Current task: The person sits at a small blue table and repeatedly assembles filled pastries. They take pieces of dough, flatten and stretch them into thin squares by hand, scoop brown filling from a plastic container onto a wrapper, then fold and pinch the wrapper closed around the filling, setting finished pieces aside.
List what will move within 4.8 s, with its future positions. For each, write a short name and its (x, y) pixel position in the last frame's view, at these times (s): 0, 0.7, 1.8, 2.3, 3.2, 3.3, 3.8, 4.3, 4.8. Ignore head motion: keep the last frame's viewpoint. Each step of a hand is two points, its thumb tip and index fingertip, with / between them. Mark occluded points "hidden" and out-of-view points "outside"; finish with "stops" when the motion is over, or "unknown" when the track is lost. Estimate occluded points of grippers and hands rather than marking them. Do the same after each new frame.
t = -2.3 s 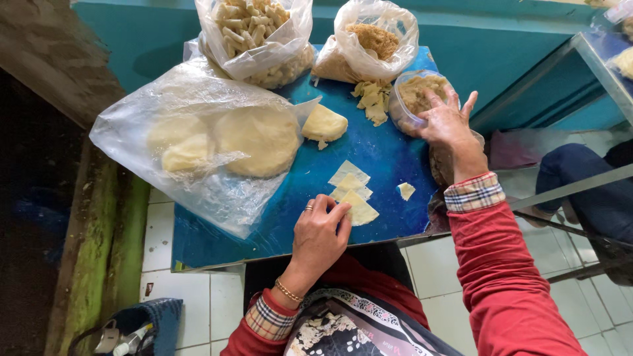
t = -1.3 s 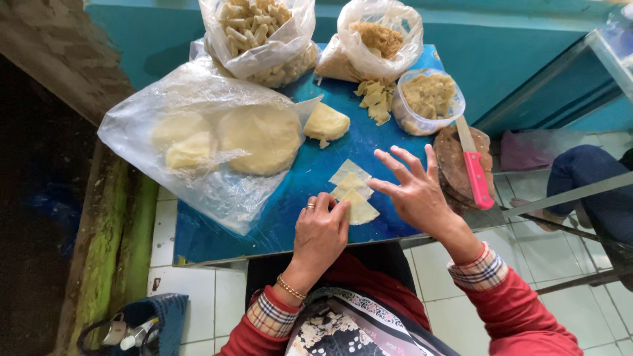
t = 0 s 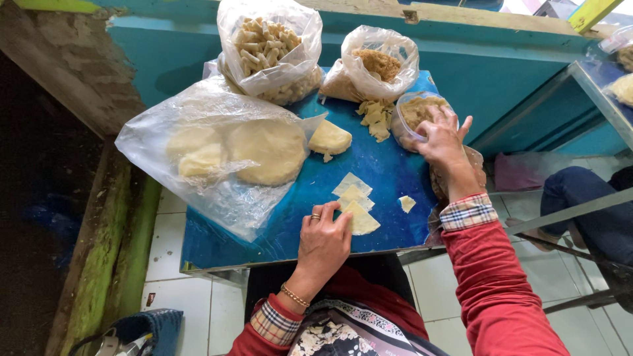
small torn wrapper scrap: (407, 204) hidden (403, 205) (393, 179) (378, 153) stops
small cream spoon: hidden hidden hidden hidden hidden hidden (392, 63) (412, 48) (414, 58)
plastic bag of brown filling: (374, 67) (374, 67) (374, 67) (374, 67) (374, 67) (374, 67) (374, 67) (374, 67) (372, 81)
right hand: (410, 142)/(415, 137) (379, 189)/(352, 175) (403, 207)/(407, 202) (400, 181)/(398, 165) (382, 83)/(384, 83) (380, 84)/(380, 83) (399, 71)/(402, 63) (421, 54)/(419, 45) (400, 71)/(402, 78)

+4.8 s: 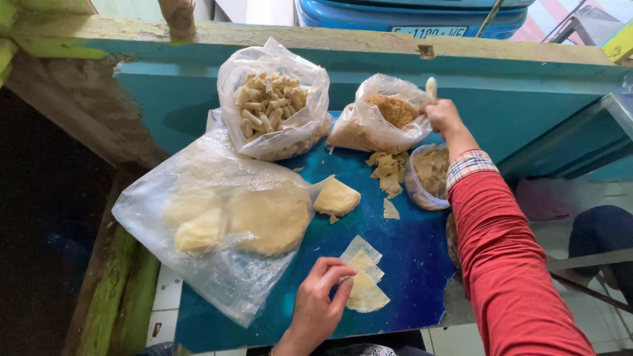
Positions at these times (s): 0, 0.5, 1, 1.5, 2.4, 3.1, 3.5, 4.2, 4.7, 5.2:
small cream spoon: (431, 91) (398, 75) (419, 54) (429, 90) (379, 120) (404, 118) (378, 263) (377, 287) (397, 253) hidden
plastic bag of brown filling: (386, 117) (372, 112) (372, 112) (384, 124) (380, 120) stops
left hand: (350, 280)/(352, 272) (335, 260)/(336, 254) (337, 262)/(337, 254) (339, 267)/(339, 259) (340, 267)/(340, 259) (343, 268)/(342, 262) (346, 286)/(349, 278) (360, 307)/(369, 288) (361, 307)/(363, 291) (347, 296)/(342, 283)
right hand: (416, 104)/(418, 111) (412, 83)/(419, 82) (411, 77)/(418, 75) (420, 105)/(433, 103) (379, 119)/(382, 115) (415, 116)/(414, 120) (393, 249)/(392, 246) (385, 277)/(384, 272) (412, 239)/(411, 237) (395, 111)/(398, 108)

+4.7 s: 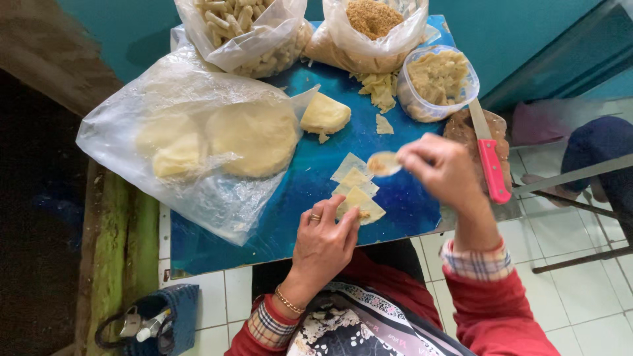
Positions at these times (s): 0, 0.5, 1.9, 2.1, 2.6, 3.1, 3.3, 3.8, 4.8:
small cream spoon: (390, 163) hidden (389, 23) stops
left hand: (355, 225)/(356, 209) (341, 217)/(335, 205) (341, 212)/(335, 211) (352, 212)/(347, 210) (346, 215)/(350, 211) (352, 216)/(352, 216) (353, 210)/(349, 210) (354, 224)/(353, 223) (352, 221)/(350, 221)
right hand: (405, 153)/(404, 152) (384, 20)/(388, 16) (377, 211)/(381, 206) (369, 212)/(371, 204) (364, 217)/(357, 205) (362, 216)/(365, 211) (365, 218)/(362, 210) (362, 218)/(364, 213) (364, 223)/(368, 216)

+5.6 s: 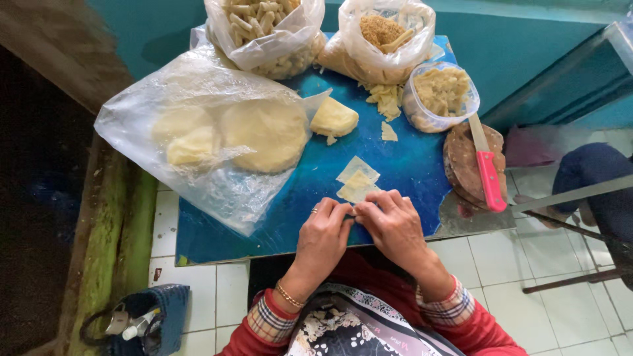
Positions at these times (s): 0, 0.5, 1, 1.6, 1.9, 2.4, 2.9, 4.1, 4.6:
small cream spoon: (399, 42) (399, 42) (403, 40) (407, 39) (408, 38) (381, 150) (378, 178) hidden (402, 41)
left hand: (349, 219)/(349, 211) (355, 216)/(349, 212) (353, 220)/(349, 209) (353, 220)/(350, 208) (353, 220)/(351, 209) (344, 199)/(347, 183) (349, 206)/(357, 187) (343, 189)/(335, 186) (353, 193)/(348, 188)
right hand: (358, 219)/(358, 208) (368, 205)/(366, 199) outside (397, 30)/(405, 31) (429, 22)/(425, 31) (410, 136)/(402, 142) (402, 167)/(398, 169) (375, 187)/(383, 186) (359, 199)/(363, 188)

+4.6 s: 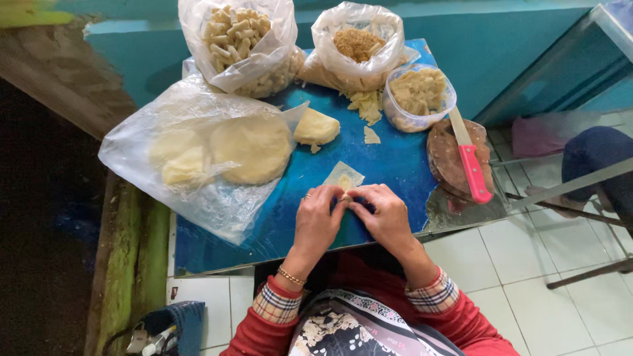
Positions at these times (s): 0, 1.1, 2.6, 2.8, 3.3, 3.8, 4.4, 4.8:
small cream spoon: (377, 52) (377, 52) (377, 52) (377, 52) hidden hidden (386, 81) (359, 164)
thin pastry wrapper: (344, 188) (347, 213) (346, 211) (340, 204) (275, 11) hidden hidden hidden
left hand: (344, 199)/(339, 194) (345, 216)/(339, 210) (341, 215)/(345, 209) (333, 206)/(336, 194) (337, 210)/(340, 204) (346, 214)/(348, 209) (340, 199)/(342, 193) (335, 188)/(346, 170)
right hand: (351, 204)/(353, 192) (354, 231)/(353, 222) (360, 220)/(352, 207) (348, 228)/(350, 202) (298, 17)/(295, 12) (392, 47)/(394, 50) (420, 79)/(413, 82) (381, 152)/(376, 155)

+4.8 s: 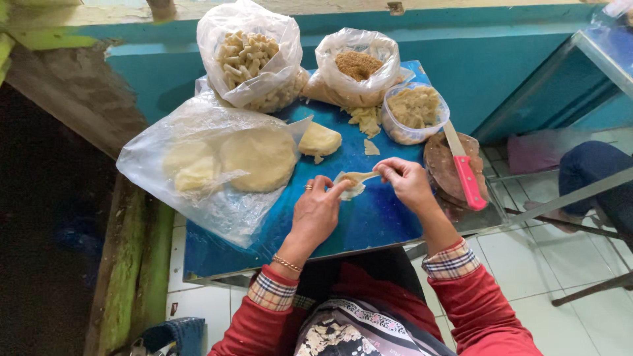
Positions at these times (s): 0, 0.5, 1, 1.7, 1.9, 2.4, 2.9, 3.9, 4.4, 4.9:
small cream spoon: (360, 177) (374, 142) (373, 113) (372, 69) stops
left hand: (337, 199)/(347, 183) (332, 202)/(335, 183) (336, 202)/(332, 190) (335, 186)/(329, 183) (331, 191)/(325, 186) (333, 186)/(329, 179) (337, 192)/(337, 187) (340, 190)/(335, 191) (348, 205)/(343, 207) (350, 204)/(346, 203)
right hand: (381, 167)/(376, 169) (403, 133)/(396, 137) (372, 69)/(374, 52) (354, 184)/(358, 180) (353, 187)/(356, 178) (352, 188)/(351, 178) (346, 195)/(343, 179) (347, 192)/(345, 185) (353, 204)/(357, 201) (354, 202)/(355, 199)

